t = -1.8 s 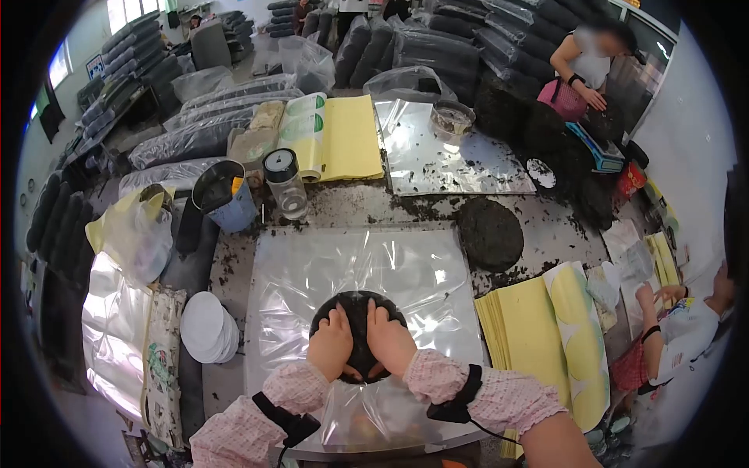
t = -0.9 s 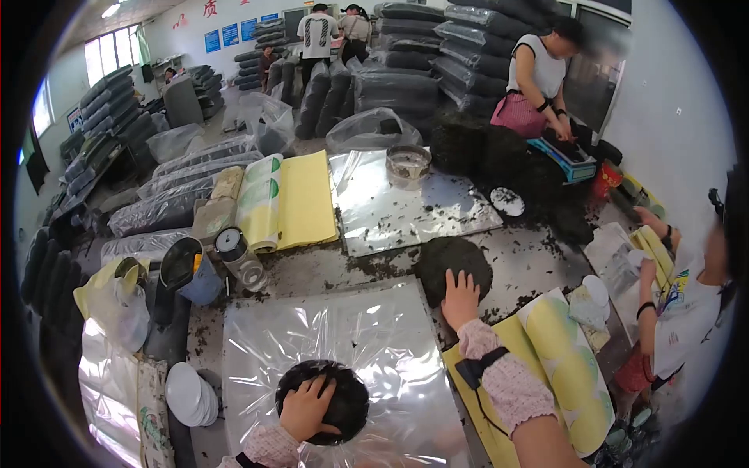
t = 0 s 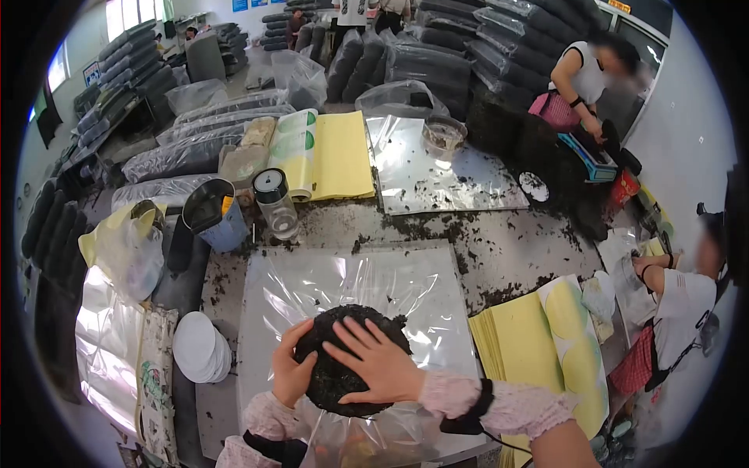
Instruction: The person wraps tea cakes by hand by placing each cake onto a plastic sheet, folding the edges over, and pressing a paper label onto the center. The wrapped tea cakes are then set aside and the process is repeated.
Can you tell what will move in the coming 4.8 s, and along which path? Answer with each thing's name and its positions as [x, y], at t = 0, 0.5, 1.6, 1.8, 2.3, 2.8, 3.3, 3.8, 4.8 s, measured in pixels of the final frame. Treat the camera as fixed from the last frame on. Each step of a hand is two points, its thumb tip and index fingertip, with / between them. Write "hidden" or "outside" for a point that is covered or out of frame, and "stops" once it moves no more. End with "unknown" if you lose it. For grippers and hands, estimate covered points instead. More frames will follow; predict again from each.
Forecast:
dark round tea cake: [352, 359] [351, 355] [363, 360] stops
clear plastic sheet: [355, 347] [355, 347] [368, 361] [363, 340] [377, 340] [370, 351] [366, 353] [366, 354] hidden
left hand: [315, 355]/[311, 326] [364, 361]/[376, 332] [358, 404]/[343, 372] [363, 389]/[348, 367] [387, 377]/[369, 349] [380, 372]/[383, 335] [398, 379]/[385, 336] [393, 383]/[384, 339] [384, 384]/[391, 356]
right hand: [341, 397]/[332, 344] [358, 385]/[350, 360] [383, 407]/[407, 355] [370, 386]/[405, 331] [411, 352]/[414, 329] [383, 372]/[380, 362] [560, 330]/[570, 329] [560, 414]/[569, 404] [386, 402]/[398, 353]

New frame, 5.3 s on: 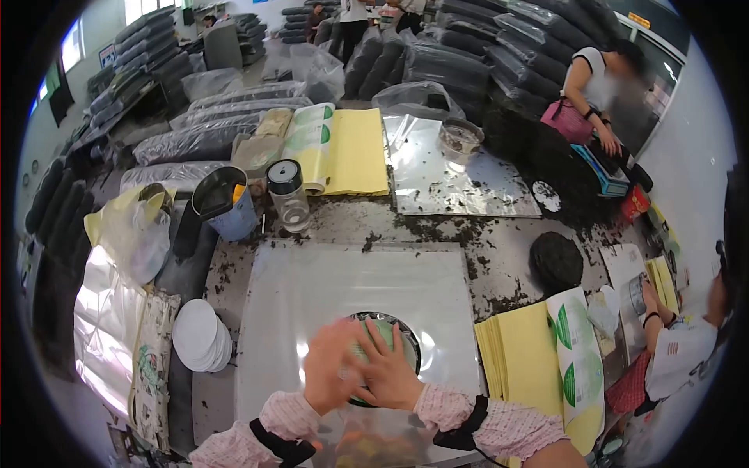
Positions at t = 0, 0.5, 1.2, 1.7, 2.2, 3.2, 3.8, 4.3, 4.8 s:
round metal ring mold: [374, 357] [374, 357] hidden hidden [347, 383] [363, 361] [365, 351] stops
dark round tea cake: [556, 260] [556, 260] [556, 260] [556, 260] [556, 260] [556, 260] [556, 260] [493, 255] [366, 356]
clear plastic sheet: hidden hidden hidden hidden hidden [338, 359] [360, 343] stops
white paper circle: hidden hidden hidden hidden hidden [198, 336] [203, 325] [207, 323] hidden
left hand: [385, 382]/[391, 350] [389, 367]/[389, 338] unknown
right hand: [346, 385]/[344, 339] [357, 402]/[355, 354] unknown

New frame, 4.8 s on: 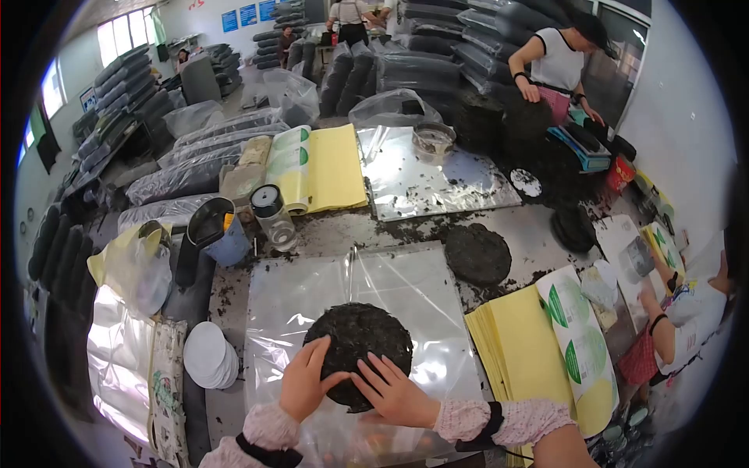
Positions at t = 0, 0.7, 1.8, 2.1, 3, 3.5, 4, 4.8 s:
dark round tea cake: [477, 254] [477, 254] [468, 245] [354, 356] [358, 348] stops
clear plastic sheet: [357, 349] [357, 349] [357, 349] [357, 349] [357, 349] [357, 349] [355, 327] [360, 351]
left hand: [349, 385]/[329, 346] [352, 372]/[342, 324] [318, 348]/[320, 327] [318, 342]/[313, 317] [363, 368]/[378, 326] [254, 372]/[253, 366] [360, 367]/[348, 356] [363, 353]/[356, 340]
right hand: [371, 411]/[359, 367] [362, 357]/[364, 325] [480, 262]/[475, 238] [381, 389]/[360, 361] [344, 382]/[343, 348] [454, 357]/[450, 338] [377, 385]/[409, 316] [378, 333]/[372, 323]

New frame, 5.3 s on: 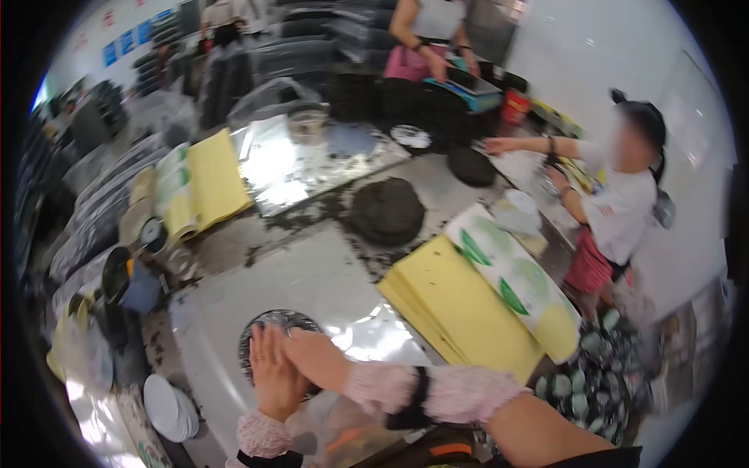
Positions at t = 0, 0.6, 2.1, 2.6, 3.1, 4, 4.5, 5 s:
round metal ring mold: [284, 352] [284, 352] [284, 352] [286, 357] [355, 397] [319, 416] outside [286, 366]
dark round tea cake: [284, 352] [292, 355] [279, 351] [281, 359] outside hidden hidden hidden
round green and white label: hidden [527, 281] [277, 346] [281, 361] outside hidden hidden hidden
left hand: [301, 367]/[279, 332] [302, 370]/[278, 332] [305, 361]/[297, 328] [249, 367]/[239, 352] [311, 417]/[303, 411] outside [256, 467]/[254, 467] [232, 452]/[228, 448]
right hand: [293, 355]/[290, 346] [519, 305]/[517, 293] [273, 379]/[252, 338] [272, 389]/[250, 351] [309, 431]/[287, 415] [367, 435]/[346, 417] outside/[343, 465] [388, 450]/[369, 430]

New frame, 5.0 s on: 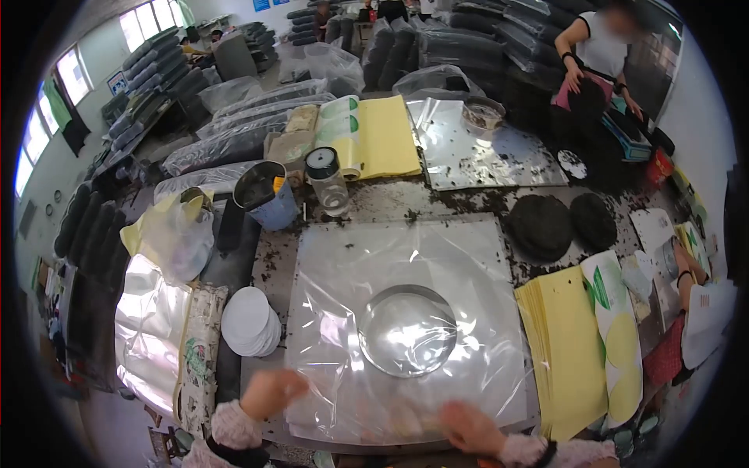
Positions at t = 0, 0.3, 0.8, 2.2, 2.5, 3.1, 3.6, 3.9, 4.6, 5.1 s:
dark round tea cake: [538, 226] [538, 226] [540, 217] [404, 330] [404, 332] hidden hidden hidden hidden hidden
dark round tea cake: hidden hidden hidden [539, 226] [539, 226] [410, 325] [413, 328] [407, 327] [416, 324] [416, 324]
clear plastic sheet: [405, 330] [405, 330] [405, 330] [405, 330] [405, 330] [405, 330] [405, 330] [405, 330] [405, 330] [409, 303]
white paper circle: [247, 316] [250, 313] [269, 303] hidden hidden hidden hidden hidden hidden hidden
left hand: [303, 389]/[300, 383] [260, 328]/[255, 330] [280, 327]/[280, 323] [401, 361]/[392, 305] [424, 341]/[416, 309] [366, 316]/[362, 289] [397, 326]/[405, 307] [412, 355]/[438, 315] [301, 338]/[303, 328] [409, 350]/[402, 333]
right hand: [446, 443]/[444, 418] [552, 328]/[552, 327] [561, 224]/[575, 219] [417, 357]/[416, 301] [500, 303]/[509, 287] [440, 366]/[425, 342] [387, 361]/[388, 311] [389, 363]/[388, 323] [520, 324]/[522, 301] [426, 341]/[454, 289]

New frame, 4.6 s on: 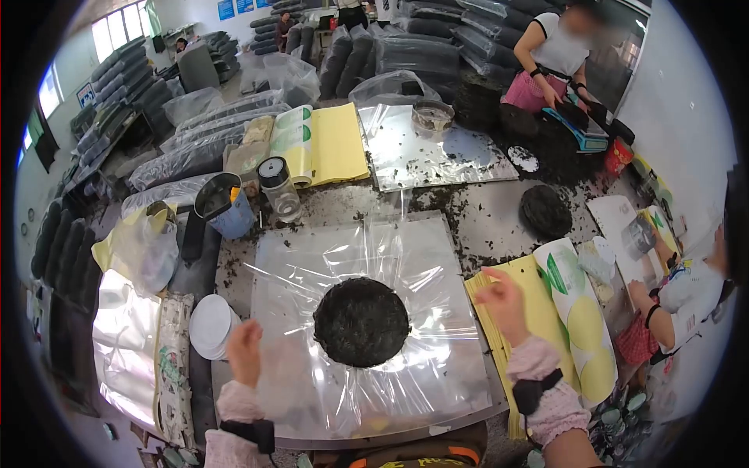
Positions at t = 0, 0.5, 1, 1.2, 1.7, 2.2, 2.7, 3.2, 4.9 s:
clear plastic sheet: [362, 322] [361, 299] [370, 305] [365, 309] [373, 316] [372, 324] [375, 320] hidden hidden
round green and white label: [561, 269] [561, 269] [561, 269] [561, 269] [561, 269] [566, 264] [636, 241] [377, 313] hidden
left hand: [260, 336]/[262, 326] [362, 343]/[353, 326] [382, 324]/[370, 303] [386, 327]/[354, 292] [374, 325]/[376, 300] [399, 338]/[383, 297] [399, 334]/[385, 295] [394, 345]/[393, 309] unknown
right hand: [468, 312]/[468, 290] [372, 331]/[394, 280] [409, 284]/[404, 267] [379, 302]/[366, 290] [381, 329]/[372, 319] [551, 282]/[555, 272] [617, 241]/[613, 238] [376, 346]/[386, 296] unknown

